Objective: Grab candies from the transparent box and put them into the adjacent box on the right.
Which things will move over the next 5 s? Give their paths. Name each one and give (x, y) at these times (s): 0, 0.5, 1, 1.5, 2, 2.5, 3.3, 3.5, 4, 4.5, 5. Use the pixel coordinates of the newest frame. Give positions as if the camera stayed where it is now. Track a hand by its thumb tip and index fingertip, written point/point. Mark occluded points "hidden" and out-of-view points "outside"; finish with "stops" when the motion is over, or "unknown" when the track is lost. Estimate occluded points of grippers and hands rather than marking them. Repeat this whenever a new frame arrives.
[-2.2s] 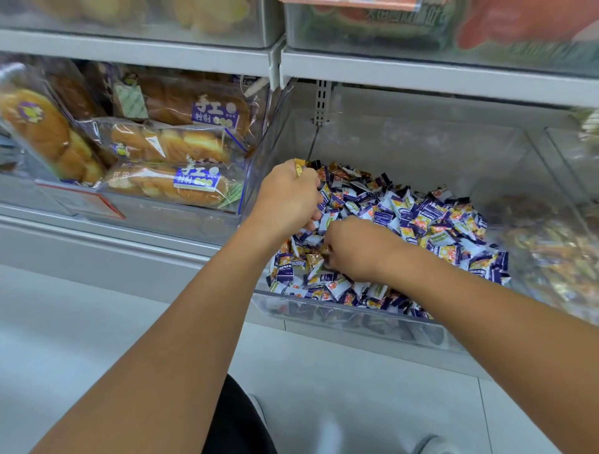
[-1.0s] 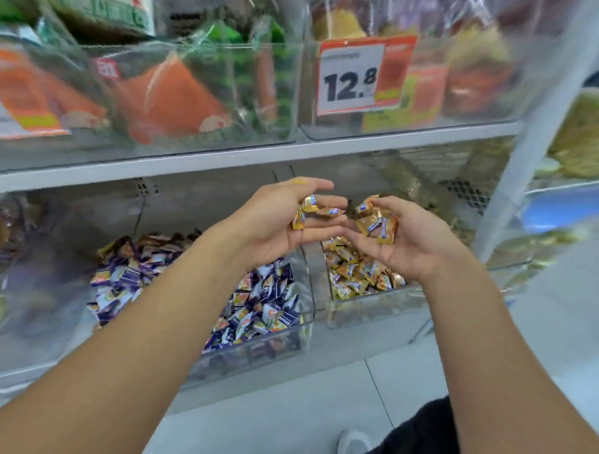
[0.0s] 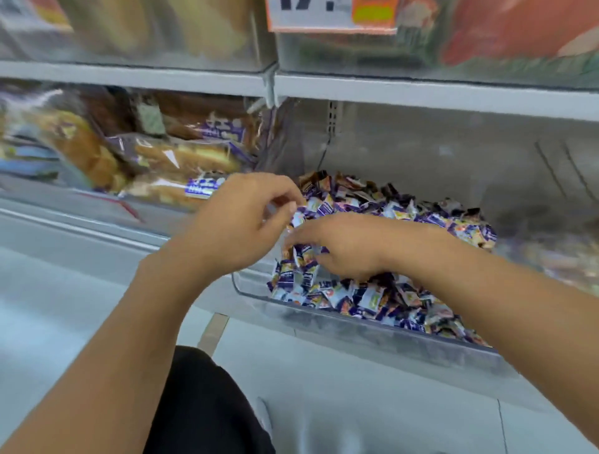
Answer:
handful of gold-wrapped candies: hidden hidden hidden hidden (292, 258) (350, 233) (363, 214) (376, 213) hidden hidden hidden
left hand: (299, 202)/(307, 204) (285, 239)/(300, 210) (282, 254)/(290, 192) (288, 264)/(289, 193) (280, 265)/(284, 184) (298, 248)/(297, 232) (327, 236)/(334, 225) (323, 226)/(330, 211) (325, 174)/(295, 207) (296, 265)/(284, 260) (311, 216)/(301, 225)
right hand: (325, 252)/(281, 238) (364, 279)/(345, 255) (326, 269)/(308, 235) (298, 256)/(303, 237) (295, 285)/(288, 258) (346, 243)/(341, 237) (364, 206)/(349, 202) (363, 186)/(361, 196) (322, 274)/(318, 263) (368, 262)/(361, 261) (332, 268)/(356, 252)

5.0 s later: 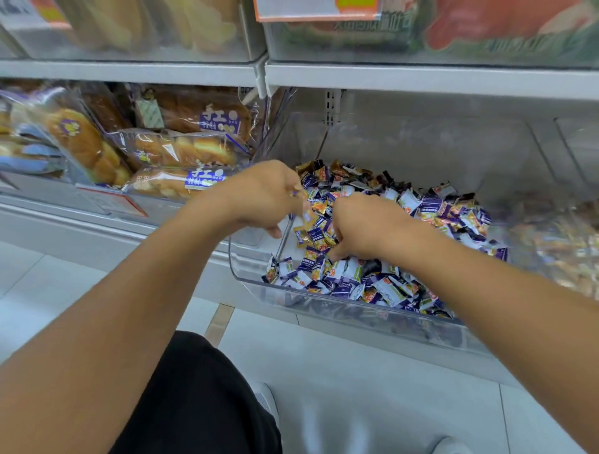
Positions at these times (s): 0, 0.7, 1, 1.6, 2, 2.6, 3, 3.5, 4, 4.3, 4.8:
handful of gold-wrapped candies: hidden (271, 187) hidden hidden hidden (340, 182) (472, 171) (583, 194) outside outside hidden
handful of gold-wrapped candies: hidden (351, 191) (371, 197) hidden hidden (427, 191) outside outside outside outside hidden
left hand: (307, 204)/(298, 212) (282, 162)/(291, 177) (308, 201)/(313, 209) (299, 247)/(295, 231) (292, 246)/(290, 226) (354, 172)/(369, 184) (503, 152)/(521, 171) outside outside outside outside
right hand: (330, 254)/(353, 238) (350, 193)/(360, 186) (351, 169)/(349, 187) (339, 242)/(346, 230) (330, 228)/(350, 228) (409, 178)/(399, 190) outside outside outside outside outside

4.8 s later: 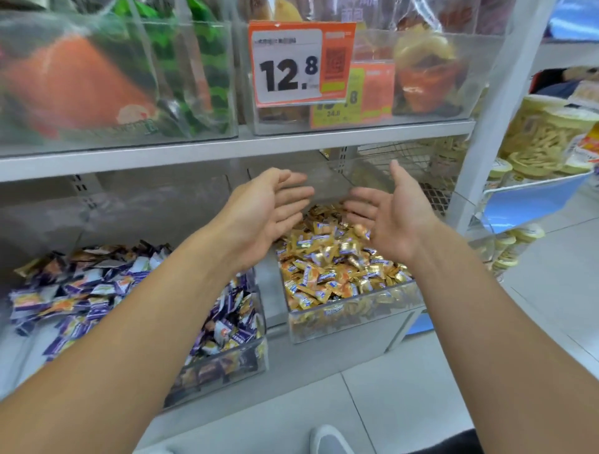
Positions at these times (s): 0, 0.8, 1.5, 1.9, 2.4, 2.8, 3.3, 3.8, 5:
left hand: (289, 174)/(308, 177) (142, 296)/(143, 303) (53, 261)/(86, 280) (108, 283)/(84, 299) (104, 340)/(94, 307) (107, 309)/(87, 293) (24, 339)/(18, 289) outside outside
right hand: (391, 162)/(348, 194) (212, 302)/(203, 295) (127, 245)/(168, 266) (150, 271)/(144, 281) (166, 303)/(143, 316) (174, 272)/(153, 265) (148, 315)/(137, 307) (22, 346)/(15, 340) (40, 250)/(64, 265)

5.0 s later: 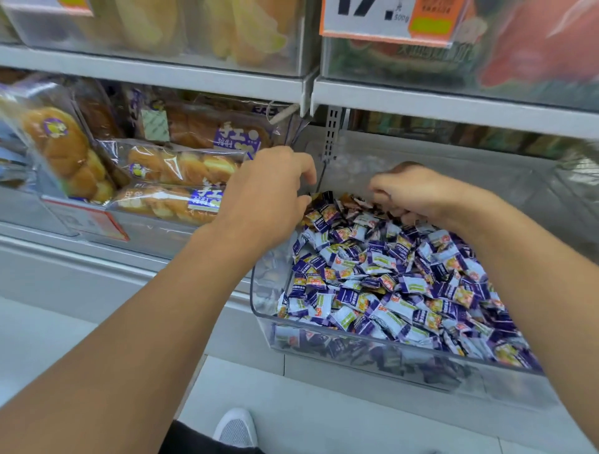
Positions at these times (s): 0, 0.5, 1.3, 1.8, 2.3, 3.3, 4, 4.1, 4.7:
handful of gold-wrapped candies: hidden hidden hidden hidden hidden hidden hidden (334, 215) (364, 202)
left hand: (311, 192)/(314, 175) (326, 204)/(333, 192) (326, 255)/(342, 236) (290, 167)/(303, 167) (309, 227)/(319, 204) (310, 199)/(321, 187) (311, 205)/(323, 191) (310, 206)/(321, 192) (315, 245)/(310, 227)
right hand: (361, 187)/(379, 207) (380, 242)/(344, 245) (359, 191)/(358, 197) (330, 206)/(308, 210) (340, 229)/(309, 233) (290, 252)/(312, 247) (312, 251)/(307, 245) (335, 221)/(324, 216) (357, 207)/(342, 203)

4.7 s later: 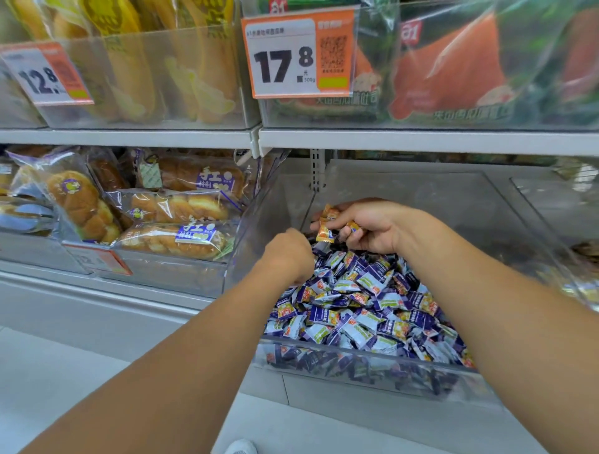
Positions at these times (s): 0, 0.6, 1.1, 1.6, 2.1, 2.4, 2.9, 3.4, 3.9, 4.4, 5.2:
handful of gold-wrapped candies: (333, 224) (340, 221) (372, 228) (540, 230) outside outside outside hidden hidden hidden hidden
small bunch of gold-wrapped candies: hidden hidden (333, 246) (447, 225) outside outside hidden hidden hidden hidden hidden
left hand: (290, 267)/(288, 250) (303, 238)/(302, 240) (341, 224)/(338, 224) (442, 194)/(430, 196) outside outside outside (496, 180)/(510, 199) (279, 166)/(282, 169) (271, 227)/(282, 204) (280, 208)/(299, 199)
right hand: (326, 229)/(314, 227) (335, 225)/(327, 222) (361, 218)/(352, 221) (509, 223)/(476, 213) outside outside outside outside (300, 245)/(286, 238) (282, 250)/(303, 276) (336, 240)/(316, 238)

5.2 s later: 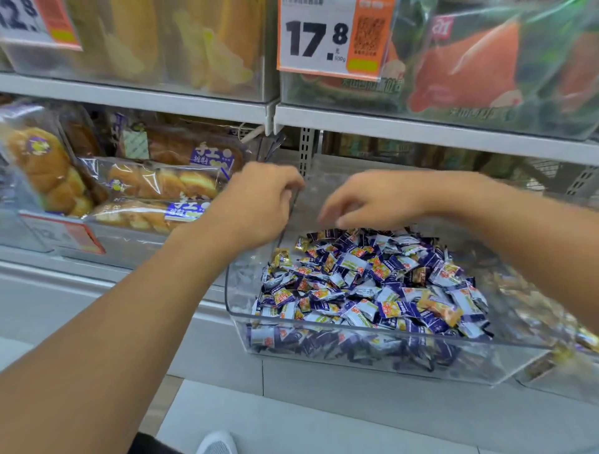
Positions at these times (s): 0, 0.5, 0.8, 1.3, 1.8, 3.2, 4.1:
small bunch of gold-wrapped candies: hidden hidden hidden (395, 264) (414, 230) hidden (336, 211)
left hand: (285, 190)/(304, 183) (257, 190)/(283, 180) (296, 202)/(313, 201) (334, 259)/(322, 259) (360, 256)/(345, 240) (284, 185)/(299, 192) (337, 183)/(349, 209)
right hand: (340, 226)/(319, 224) (276, 285)/(274, 276) (332, 271)/(332, 268) (398, 252)/(387, 251) (401, 222)/(392, 219) (327, 232)/(331, 236) (349, 197)/(346, 202)

